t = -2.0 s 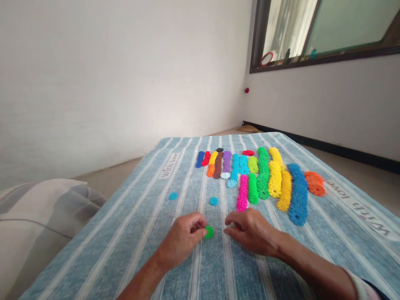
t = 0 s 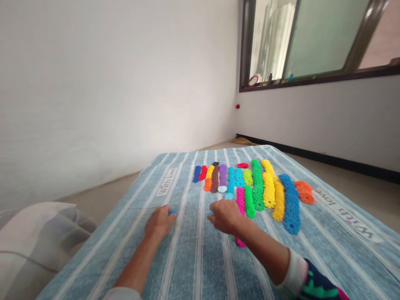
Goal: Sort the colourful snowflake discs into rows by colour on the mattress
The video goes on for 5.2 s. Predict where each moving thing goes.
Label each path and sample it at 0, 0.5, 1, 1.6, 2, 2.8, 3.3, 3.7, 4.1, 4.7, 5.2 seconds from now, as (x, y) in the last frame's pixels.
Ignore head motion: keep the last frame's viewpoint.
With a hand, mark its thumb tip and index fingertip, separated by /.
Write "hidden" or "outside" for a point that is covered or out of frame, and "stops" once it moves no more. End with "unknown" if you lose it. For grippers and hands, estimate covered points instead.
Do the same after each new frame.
small blue snowflake disc: (172, 212) (176, 211) (193, 214) (220, 200) (232, 186) (233, 185) hidden hidden hidden hidden hidden
small blue snowflake disc: (211, 214) hidden hidden (222, 202) (242, 187) (244, 181) (236, 180) (234, 182) (232, 183) hidden hidden
left hand: (174, 214)/(172, 215) (178, 212)/(177, 213) (193, 215)/(191, 216) (219, 204)/(218, 202) (230, 192)/(232, 190) (234, 190)/(232, 188) (233, 191)/(231, 187) (233, 191)/(231, 187) (233, 193)/(231, 188) (233, 193)/(232, 187) (234, 194)/(235, 184)
right hand: (210, 218)/(214, 214) (208, 218)/(210, 210) (211, 217)/(208, 210) (222, 209)/(219, 204) (242, 193)/(240, 192) (244, 186)/(243, 185) (239, 182)/(237, 182) (236, 185)/(233, 184) (235, 186)/(230, 186) (234, 185)/(229, 186) (238, 181)/(233, 180)

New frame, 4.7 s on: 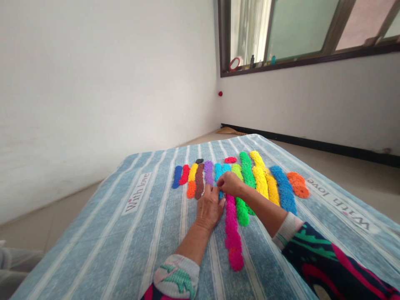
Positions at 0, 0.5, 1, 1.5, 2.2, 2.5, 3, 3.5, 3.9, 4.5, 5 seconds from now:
left hand: (222, 199)/(220, 191) (223, 199)/(223, 187) (222, 199)/(220, 187) (223, 195)/(220, 187) (230, 184)/(224, 181) (234, 185)/(225, 179) (232, 184)/(225, 176) (235, 196)/(225, 186) (228, 199)/(224, 191) (216, 205)/(215, 198) (222, 199)/(222, 191)
right hand: (223, 189)/(217, 190) (227, 184)/(221, 183) (225, 185)/(219, 182) (225, 185)/(219, 182) (292, 229)/(287, 228) (306, 242)/(300, 241) (309, 247)/(303, 246) (306, 246)/(302, 249) (296, 249)/(292, 251) (289, 249)/(285, 252) (285, 243)/(283, 248)

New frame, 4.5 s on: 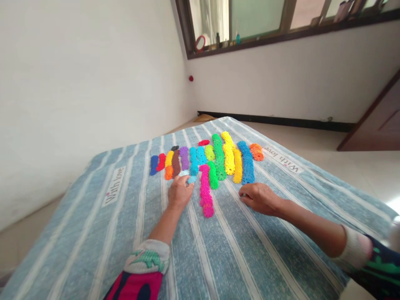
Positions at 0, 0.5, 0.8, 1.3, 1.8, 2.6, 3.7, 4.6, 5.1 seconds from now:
left hand: (191, 183)/(190, 178) (194, 177)/(194, 171) (198, 172)/(199, 168) (188, 170)/(186, 169) (185, 178)/(186, 175) (183, 178)/(186, 174) (167, 182)/(167, 180) (122, 207)/(122, 205) (167, 163)/(161, 165)
right hand: (244, 198)/(242, 202) (243, 196)/(242, 200) (242, 195)/(241, 201) (242, 195)/(241, 202) (241, 196)/(240, 202) (242, 196)/(240, 202) (261, 175)/(260, 177) (259, 171)/(259, 167) (235, 153)/(239, 149)

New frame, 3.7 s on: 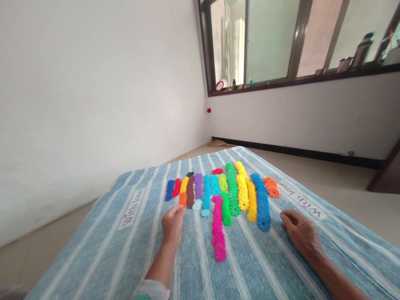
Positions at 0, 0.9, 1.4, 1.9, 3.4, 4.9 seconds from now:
heap of colourful snowflake discs: (223, 193) (223, 193) (222, 197) (212, 212) (198, 216) (202, 229)
left hand: (184, 209)/(184, 206) (142, 231)/(142, 228) (185, 188)/(179, 189) (206, 185)/(207, 186) (187, 187)/(188, 187) unknown
right hand: (281, 215)/(280, 216) (278, 209)/(278, 204) (251, 184)/(255, 180) (205, 192)/(207, 184) (189, 196)/(188, 177) (213, 192)/(214, 189)

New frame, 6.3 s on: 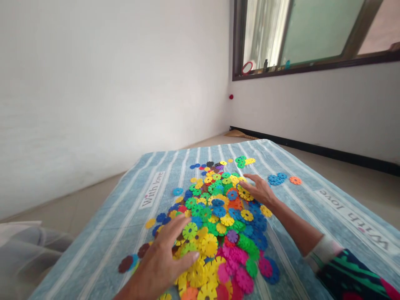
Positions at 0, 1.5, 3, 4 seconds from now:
heap of colourful snowflake discs: (214, 225) (212, 233) (215, 212) (206, 222)
left hand: (193, 252)/(191, 221) (204, 235)/(197, 219) (176, 230)/(174, 215) (171, 227)/(171, 213)
right hand: (239, 183)/(240, 177) (200, 220)/(201, 206) (221, 169)/(224, 170) (195, 185)/(200, 189)

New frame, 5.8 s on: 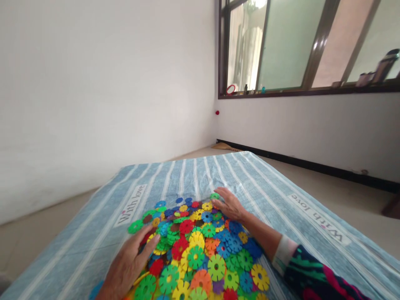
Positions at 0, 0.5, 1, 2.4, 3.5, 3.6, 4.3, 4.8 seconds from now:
heap of colourful snowflake discs: (197, 250) (184, 279) (190, 256) outside (190, 294) stops
left hand: (157, 236)/(155, 228) (157, 242)/(156, 232) (152, 246)/(153, 239) (179, 274)/(176, 242) (167, 265)/(175, 249) (167, 266)/(174, 251) (158, 258)/(161, 243) outside
right hand: (212, 203)/(211, 195) (183, 249)/(180, 238) (223, 197)/(224, 190) outside/(228, 257) (229, 234)/(225, 235) (229, 234)/(226, 236) (235, 227)/(231, 230) (239, 224)/(235, 225)

